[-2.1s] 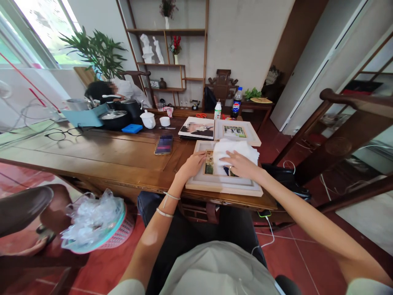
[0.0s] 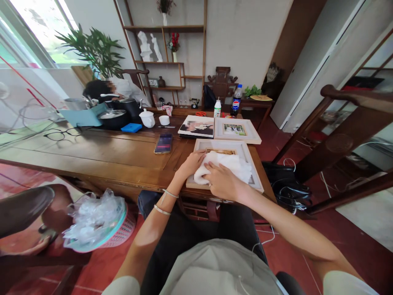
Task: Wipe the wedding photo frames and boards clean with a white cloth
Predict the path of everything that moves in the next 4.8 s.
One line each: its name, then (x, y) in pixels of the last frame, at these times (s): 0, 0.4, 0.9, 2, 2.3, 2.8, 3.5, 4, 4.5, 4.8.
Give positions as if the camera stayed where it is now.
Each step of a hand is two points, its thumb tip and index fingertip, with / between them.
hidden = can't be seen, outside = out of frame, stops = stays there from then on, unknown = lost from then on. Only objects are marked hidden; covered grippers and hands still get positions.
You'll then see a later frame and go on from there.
white cloth: (222, 168) (259, 169) (220, 138) (233, 172) (239, 139) (240, 155) (239, 144) (233, 174) (234, 144) (235, 172)
right hand: (211, 183)/(203, 178) (257, 184)/(243, 183) (225, 149)/(214, 142) (244, 189)/(224, 185) (254, 154)/(238, 143) (238, 169)/(227, 163) (232, 154)/(223, 147) (230, 191)/(213, 182) (229, 154)/(220, 148) (232, 183)/(217, 178)

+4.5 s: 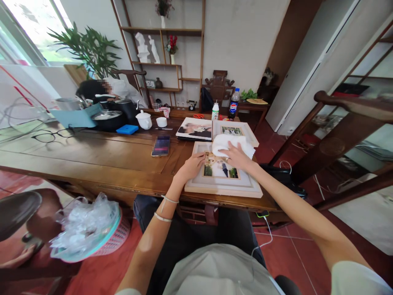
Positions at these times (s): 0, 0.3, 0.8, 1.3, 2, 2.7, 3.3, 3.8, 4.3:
white cloth: (233, 147) (235, 175) (238, 147) (229, 178) (220, 170) (248, 165) (239, 167) (241, 155) hidden
right hand: (228, 157)/(219, 151) (232, 187)/(217, 182) (240, 160)/(226, 154) (226, 197)/(210, 190) (214, 186)/(203, 182) (260, 178)/(243, 175) (240, 178)/(224, 177) (248, 169)/(231, 162) unknown

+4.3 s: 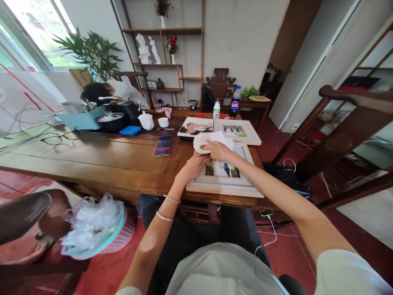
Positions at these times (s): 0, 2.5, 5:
white framed wedding photo: (223, 168) (226, 114) (237, 127)
left hand: (207, 159)/(211, 158) (205, 115)/(206, 116) (190, 128)/(185, 131)

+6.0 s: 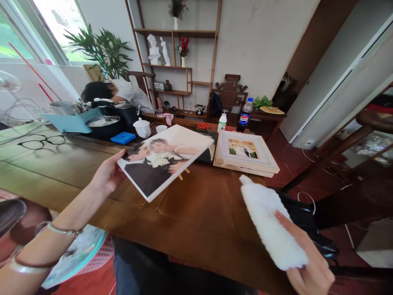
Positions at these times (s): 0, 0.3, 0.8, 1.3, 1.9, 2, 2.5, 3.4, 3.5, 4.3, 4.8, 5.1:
white cloth: (270, 223) (266, 223) (259, 222) (256, 213) (252, 211) (252, 212) (256, 188) (241, 206) (242, 196) (240, 195) (238, 240) (238, 199)
white wedding portrait board: (180, 171) (174, 181) (213, 218) (216, 206) (215, 205) (217, 208) stops

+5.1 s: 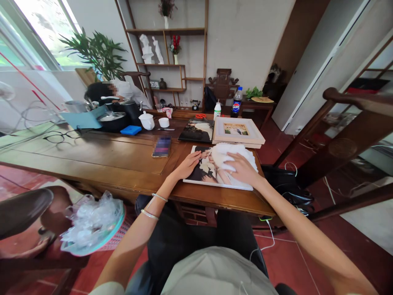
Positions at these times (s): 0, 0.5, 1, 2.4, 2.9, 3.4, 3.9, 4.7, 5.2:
white cloth: (233, 160) (224, 179) (221, 160) (239, 153) (221, 175) (226, 157) (229, 156) (232, 164) (234, 168)
right hand: (228, 170)/(222, 165) (217, 201)/(208, 193) (211, 172)/(203, 166) (233, 157)/(230, 152) (217, 194)/(207, 188) (221, 169)/(211, 167) (225, 168)/(217, 165) (231, 178)/(224, 175) (230, 185)/(220, 182)

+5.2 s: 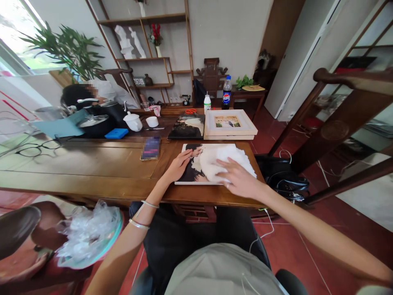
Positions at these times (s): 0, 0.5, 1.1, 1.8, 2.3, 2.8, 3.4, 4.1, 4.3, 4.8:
white cloth: (227, 163) (221, 147) (227, 179) (221, 145) (215, 171) (212, 156) (208, 164) (213, 144) (199, 142) (233, 152)
right hand: (223, 182)/(213, 180) (216, 155)/(210, 154) (227, 203)/(219, 202) (215, 151)/(211, 148) (215, 192)/(205, 188) (203, 171)/(197, 167) (192, 181)/(188, 175) (200, 147)/(200, 150) (184, 146)/(184, 147) (223, 158)/(219, 154)

